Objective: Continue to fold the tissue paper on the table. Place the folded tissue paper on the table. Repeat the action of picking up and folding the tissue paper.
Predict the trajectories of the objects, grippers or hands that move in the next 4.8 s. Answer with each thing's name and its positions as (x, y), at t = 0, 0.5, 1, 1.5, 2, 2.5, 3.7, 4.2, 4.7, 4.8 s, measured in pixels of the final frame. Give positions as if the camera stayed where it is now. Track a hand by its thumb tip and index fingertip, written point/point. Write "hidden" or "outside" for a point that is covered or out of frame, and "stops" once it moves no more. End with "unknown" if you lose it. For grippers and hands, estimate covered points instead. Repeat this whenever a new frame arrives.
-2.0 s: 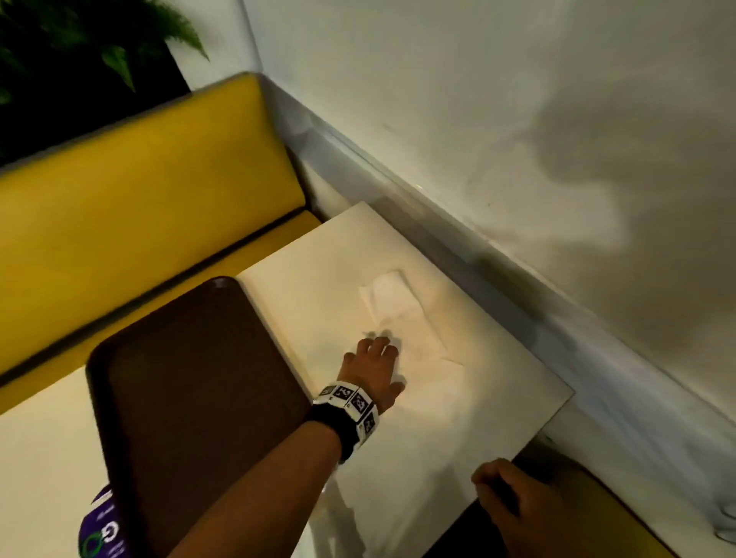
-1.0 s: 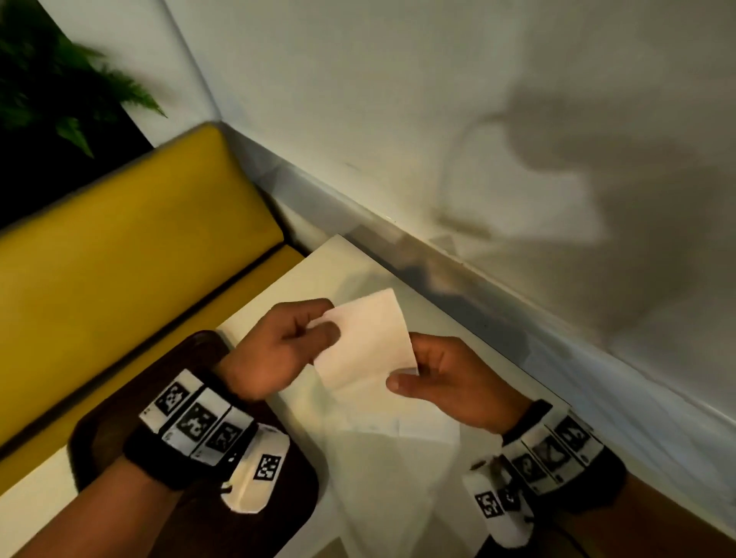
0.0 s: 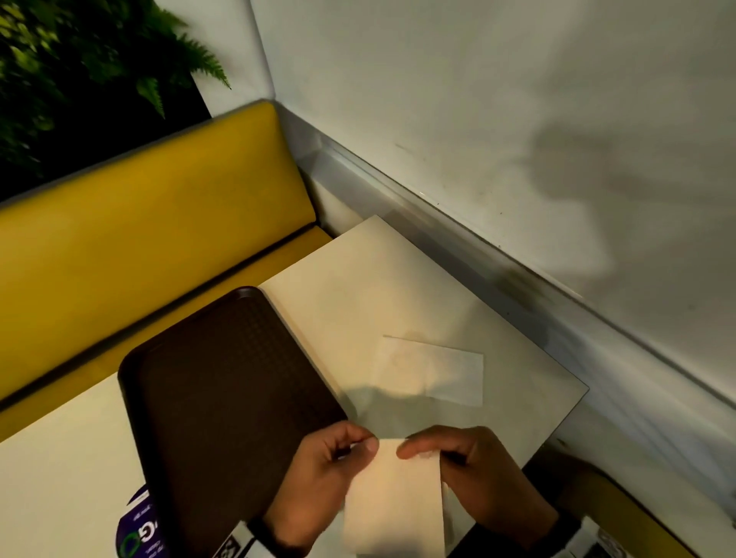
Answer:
white tissue paper: (394, 497) (396, 450) outside outside hidden hidden hidden hidden hidden hidden
white tissue paper: (428, 370) (428, 370) (428, 370) (428, 370) (438, 376) (442, 384) (424, 424) (452, 407) (443, 427) (443, 428)
left hand: (375, 441)/(380, 457) (368, 395)/(373, 402) (290, 518)/(291, 529) (295, 552)/(282, 543) (436, 466)/(431, 442) (435, 450)/(446, 408) (388, 434)/(391, 402) (420, 453)/(428, 401) stops
right hand: (436, 460)/(399, 460) (415, 395)/(409, 397) (338, 502)/(343, 511) (371, 474)/(362, 462) (480, 437)/(448, 404) (474, 396)/(462, 365) (462, 446)/(434, 425) (423, 424)/(413, 385) (465, 435)/(455, 399) (461, 426)/(455, 403)

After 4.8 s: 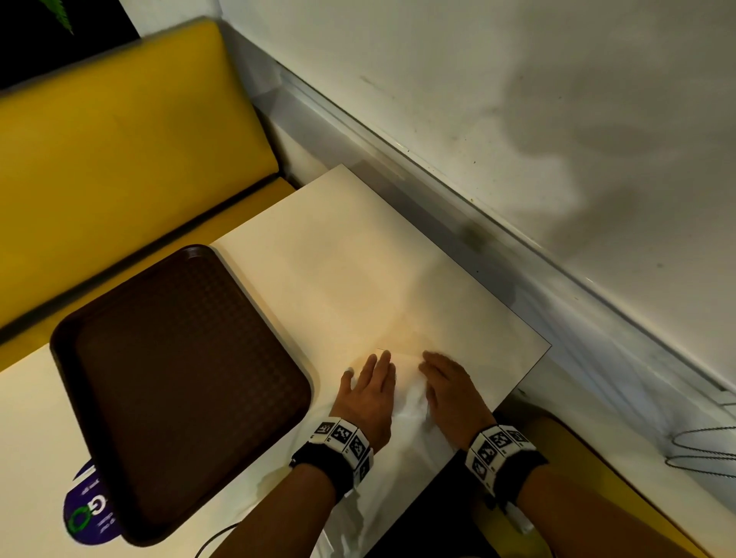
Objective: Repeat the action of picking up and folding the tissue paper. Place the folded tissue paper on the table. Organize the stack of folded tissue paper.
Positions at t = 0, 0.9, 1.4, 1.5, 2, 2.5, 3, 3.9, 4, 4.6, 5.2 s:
white tissue paper: (407, 388) (283, 508) (273, 552) (273, 552) hidden hidden hidden hidden hidden hidden hidden
stack of folded white tissues: (342, 527) (342, 527) (342, 527) (342, 527) (321, 478) (325, 493) (314, 482) (323, 478) (322, 478) (322, 476) (327, 471)
left hand: (383, 412)/(389, 362) (274, 485)/(266, 457) (234, 535)/(206, 528) (224, 539)/(202, 535) (287, 540)/(279, 520) outside/(278, 512) (275, 556)/(244, 527) (297, 546)/(263, 507) (289, 548)/(256, 515) (308, 548)/(257, 488) outside/(274, 477)
right hand: (424, 386)/(420, 364) (299, 468)/(290, 448) (287, 508)/(282, 465) (296, 494)/(301, 444) (294, 530)/(320, 486) (311, 543)/(298, 506) (287, 553)/(279, 482) (305, 533)/(297, 482) (299, 533)/(294, 483) (310, 521)/(298, 470) (312, 508)/(285, 478)

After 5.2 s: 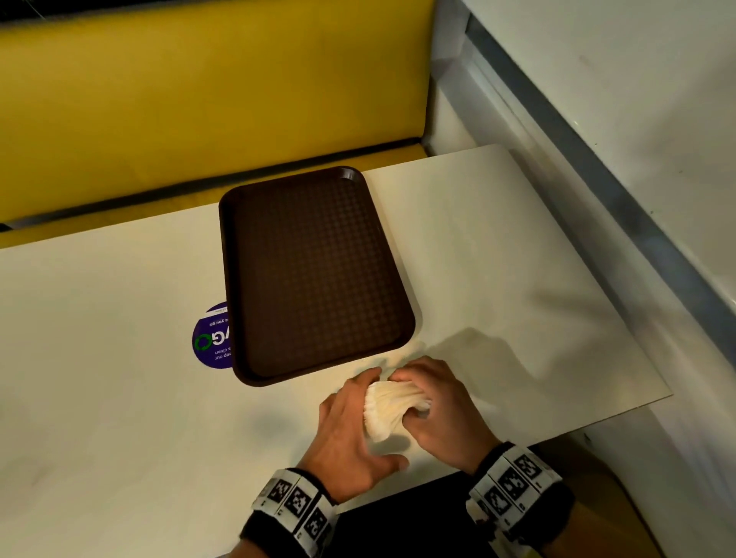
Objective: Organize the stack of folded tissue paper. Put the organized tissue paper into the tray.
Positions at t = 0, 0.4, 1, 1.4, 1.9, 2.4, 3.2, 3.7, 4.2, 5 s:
stack of folded white tissues: (391, 407) (389, 395) (380, 387) (382, 393) (378, 388) (380, 386) (378, 384) (378, 393) (376, 392) (363, 378)
left hand: (410, 462)/(384, 373) (377, 413)/(368, 385) (381, 424)/(354, 357) (379, 416)/(369, 365) (379, 444)/(342, 351) (367, 405)/(357, 375) (375, 412)/(361, 366) (377, 428)/(359, 379) (368, 420)/(362, 377) (366, 398)/(346, 352)
right hand: (405, 415)/(390, 380) (401, 423)/(411, 343) (397, 417)/(397, 355) (391, 409)/(394, 367) (384, 428)/(401, 346) (383, 407)/(391, 366) (386, 410)/(390, 364) (380, 414)/(395, 361) (381, 422)/(400, 337) (361, 408)/(375, 369)

